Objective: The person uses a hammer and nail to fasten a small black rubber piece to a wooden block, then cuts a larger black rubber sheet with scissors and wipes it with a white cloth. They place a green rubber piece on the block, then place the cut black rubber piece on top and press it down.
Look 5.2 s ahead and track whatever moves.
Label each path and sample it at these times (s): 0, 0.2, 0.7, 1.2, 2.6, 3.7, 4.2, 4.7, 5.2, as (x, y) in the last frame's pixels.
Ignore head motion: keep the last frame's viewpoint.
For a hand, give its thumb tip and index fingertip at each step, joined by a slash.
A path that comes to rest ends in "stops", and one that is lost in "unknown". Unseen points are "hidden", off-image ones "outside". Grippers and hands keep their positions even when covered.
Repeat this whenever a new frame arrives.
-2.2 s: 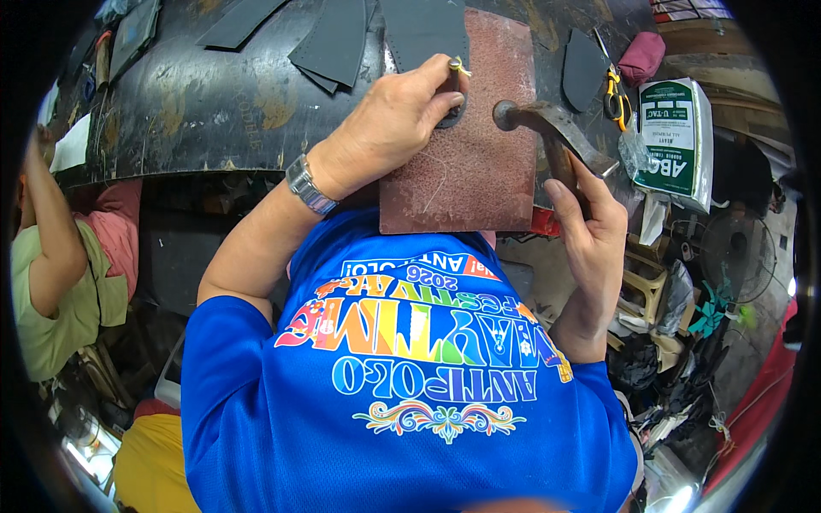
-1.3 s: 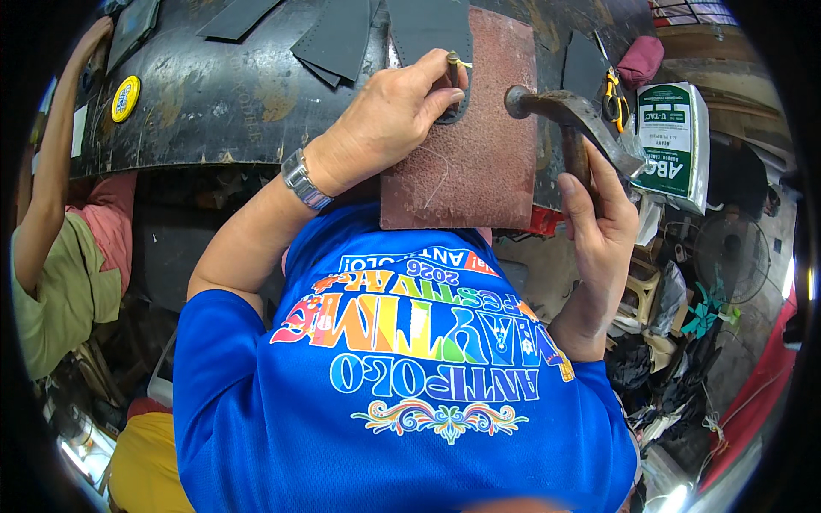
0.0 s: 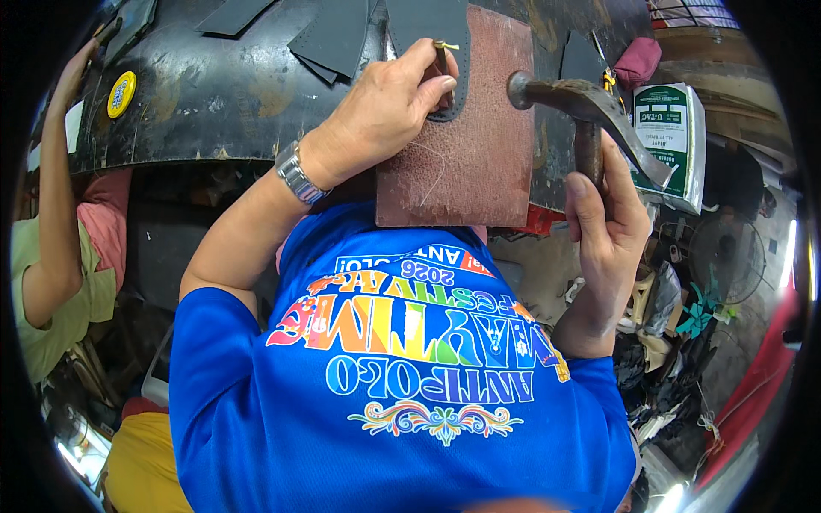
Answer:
wooden-handled hammer: (588, 135) (567, 139) (572, 138) (710, 189) hidden (561, 178) stops
small metal punch with yellow tie: (441, 55) (440, 62) (452, 75) (470, 85) (311, 84) (470, 95) hidden hidden hidden
rounded black rubber piece: (427, 23) (428, 26) (428, 31) (429, 38) (429, 49) (578, 81) stops
reddish-brown rectangular block: (459, 139) (459, 139) (459, 139) (459, 139) (459, 139) (459, 139) (458, 83) stops
left hand: (445, 79)/(445, 74) (442, 88)/(445, 81) (447, 101)/(454, 89) (455, 112)/(461, 95) (334, 93)/(336, 88) (459, 128)/(469, 105) unknown
right hand: (570, 178)/(586, 129) (555, 180)/(569, 137) (557, 180)/(571, 134) (674, 234)/(658, 168) (439, 9)/outside (460, 108)/(446, 87) (397, 90)/(385, 62) (399, 102)/(385, 74) (395, 100)/(382, 74)

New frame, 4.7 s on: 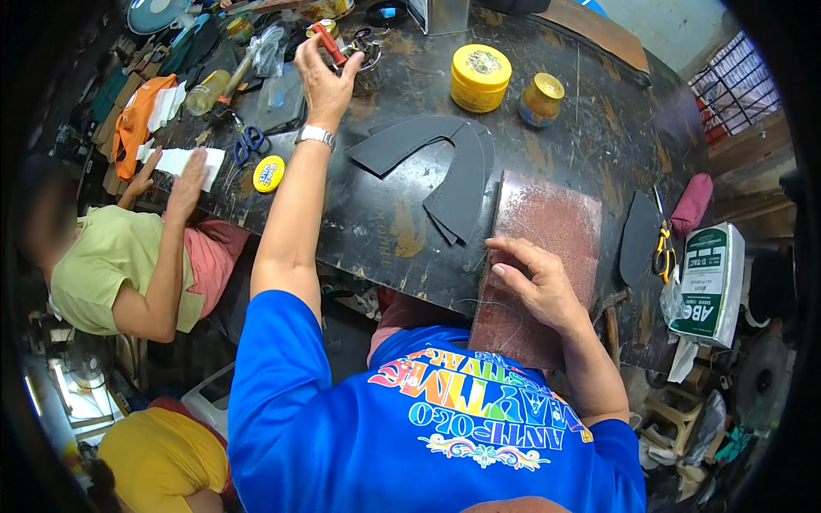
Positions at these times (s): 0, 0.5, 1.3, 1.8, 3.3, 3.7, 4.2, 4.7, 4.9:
reddish-brown rectangular block: (541, 250) (543, 255) (531, 275) (547, 314) (590, 428) (567, 416) (563, 415) (569, 373) (552, 365)
left hand: (361, 59)/(318, 35) (381, 54)/(344, 36) (473, 315)/(471, 248) (489, 354)/(497, 274) (550, 338)/(553, 316) (566, 320)/(561, 291) (569, 292)/(556, 267) (572, 291)/(562, 273) (571, 294)/(562, 278)
right hand: (498, 269)/(491, 244) (495, 267)/(489, 245) (556, 349)/(584, 317) (540, 407)/(567, 352) (596, 466)/(606, 452) (566, 458)/(580, 443) (556, 460)/(575, 442) (593, 382)/(592, 373) (585, 361)/(579, 361)

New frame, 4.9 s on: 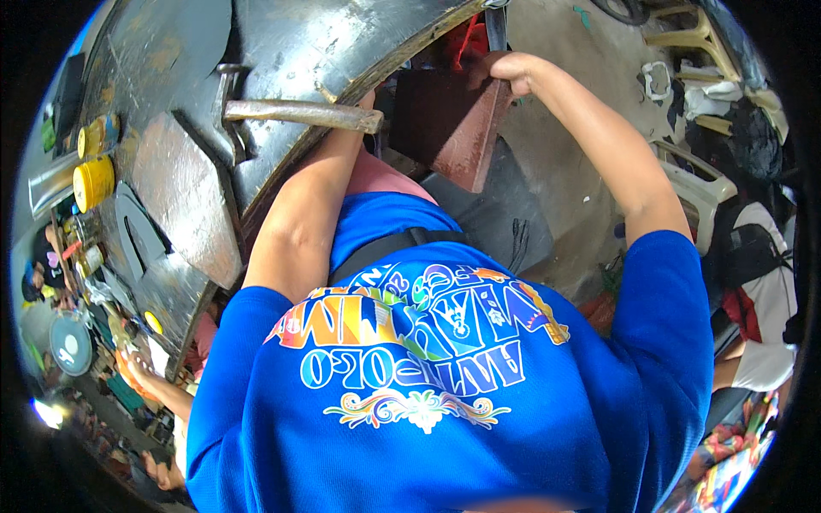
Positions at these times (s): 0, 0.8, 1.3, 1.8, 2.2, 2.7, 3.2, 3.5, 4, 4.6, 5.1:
reddish-brown rectangular block: (446, 126) (434, 128) (391, 114) (388, 114) hidden hidden hidden hidden hidden hidden hidden
left hand: (366, 60)/(352, 60) (358, 50)/(357, 48) (451, 163)/(459, 159) (303, 221)/(304, 207) (315, 192)/(312, 171) (324, 204)/(322, 183) (334, 201)/(331, 181) (334, 192)/(335, 168) (344, 192)/(349, 169) (349, 188)/(355, 169) (355, 184)/(357, 161)
right hand: (465, 85)/(464, 90) (455, 93)/(453, 95) (406, 87)/(405, 91) (393, 87)/(389, 91) (373, 86)/(368, 88) (376, 92)/(371, 94) (384, 93)/(380, 95) (371, 106)/(369, 107) (379, 119)/(378, 120) (387, 109)/(386, 110) (446, 80)/(443, 80)

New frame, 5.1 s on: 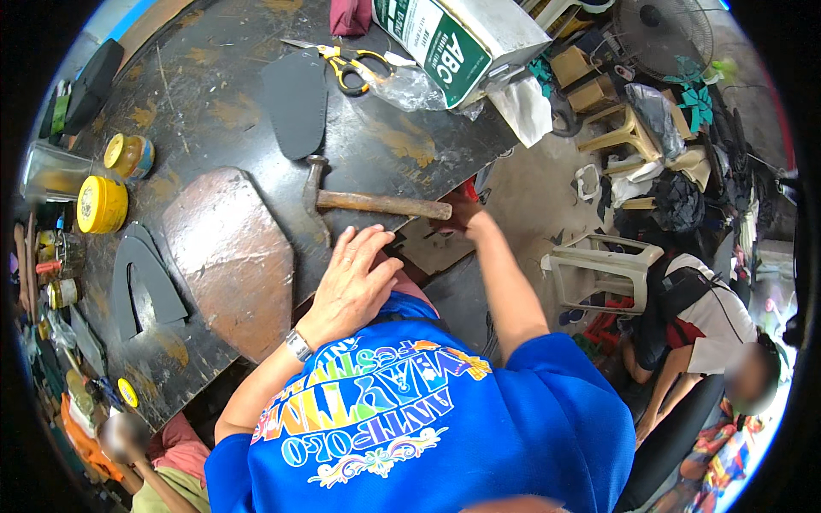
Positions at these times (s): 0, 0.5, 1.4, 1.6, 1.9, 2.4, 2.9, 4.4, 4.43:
yellow-handled scissors: (337, 59) (337, 59) (337, 59) (337, 59) (337, 59) (337, 59) (346, 43) (309, 307) (307, 308)
green and white ABC tin: (459, 41) (443, 24) (431, 14) stops
white cloth bundle with black rubber pieces: (523, 109) (523, 109) (575, 66) (600, 100) (179, 250) (186, 314) (165, 307) (166, 319) (166, 320)
stack of black rubber sheets: hidden hidden hidden hidden (379, 209) (289, 235) (303, 226) stops
left hand: (390, 284)/(398, 265) (389, 310)/(401, 298) (394, 151)/(404, 131) (395, 200)/(400, 146) (237, 247)/(227, 214) (202, 310)/(177, 284) (245, 322)/(228, 295) (226, 286)/(219, 272) (226, 287)/(219, 271)
right hand: (433, 205)/(429, 204) (474, 57)/(538, 32) (578, 52)/(580, 50) (582, 76)/(587, 62) (271, 305)/(243, 281) (279, 286)/(259, 271) (364, 53)/(364, 37) (338, 338)/(321, 301) (336, 339)/(319, 302)

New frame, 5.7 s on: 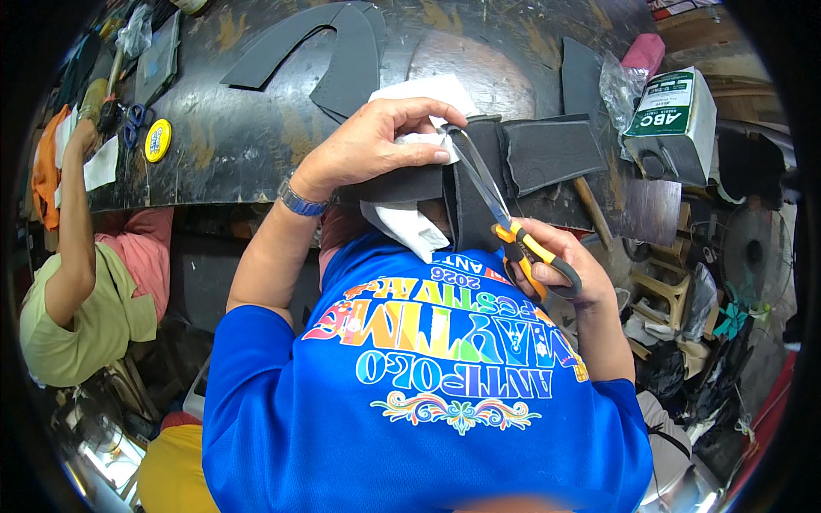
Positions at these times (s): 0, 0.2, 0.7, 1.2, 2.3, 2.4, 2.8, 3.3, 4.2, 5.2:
yellow-handled scissors: (508, 230) (507, 233) (498, 226) (506, 224) (509, 235) (500, 227) (500, 217) (491, 212) (632, 164) (642, 170)
green and white ABC tin: (672, 124) (672, 124) (672, 124) (672, 124) (672, 124) (672, 124) (672, 124) (672, 124) (672, 124) (690, 114)
white cloth bundle with black rubber pieces: (418, 144) (422, 146) (420, 151) (420, 152) (423, 156) (425, 158) (425, 157) (425, 155) (425, 151) (443, 141)
left hand: (446, 161)/(462, 129) (448, 165)/(463, 133) (442, 176)/(462, 136) (443, 176)/(468, 137) (444, 177)/(473, 137) (445, 182)/(476, 141) (447, 178)/(477, 137) (449, 174)/(474, 135) (448, 184)/(470, 133) (468, 172)/(480, 113)
right hand: (521, 274)/(497, 225) (520, 275)/(497, 230) (521, 273)/(494, 225) (544, 267)/(498, 224) (532, 283)/(508, 228) (527, 277)/(502, 224) (524, 269)/(500, 214) (504, 262)/(493, 207) (624, 180)/(640, 164) (692, 135)/(719, 136)

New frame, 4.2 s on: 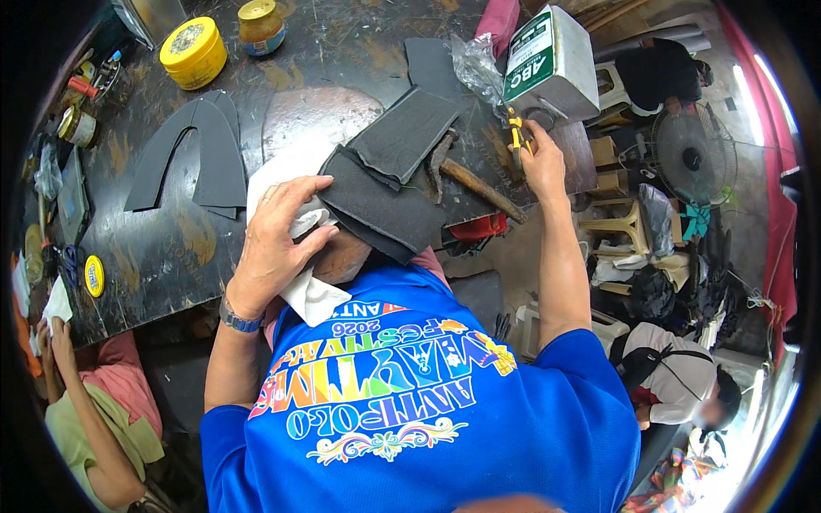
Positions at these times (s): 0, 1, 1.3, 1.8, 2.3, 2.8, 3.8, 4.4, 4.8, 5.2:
green and white ABC tin: (549, 64) (564, 51) (556, 44) (558, 55) stops
white cloth bundle with black rubber pieces: (298, 212) (309, 196) (303, 191) (280, 190) (297, 209) (315, 181) (311, 183) (300, 208) (333, 199) (333, 217)
stack of black rubber sheets: (389, 173) (389, 173) (389, 173) (410, 104) stops
left hand: (329, 233)/(327, 179) (343, 214)/(329, 157) (337, 259)/(312, 196) (230, 198)/(227, 173) (291, 167)/(284, 131) (318, 193)/(279, 124) (310, 195)/(311, 174) (268, 187)/(279, 175) (313, 190)/(326, 169) (326, 203)/(330, 158)
right hand: (518, 147)/(529, 123) (572, 71)/(601, 58) (558, 56)/(593, 41) (381, 152)/(355, 118) (315, 176)/(303, 117) (341, 151)/(344, 135) (310, 103)/(307, 75) (454, 166)/(461, 143) (526, 143)/(537, 127) (534, 147)/(540, 123)

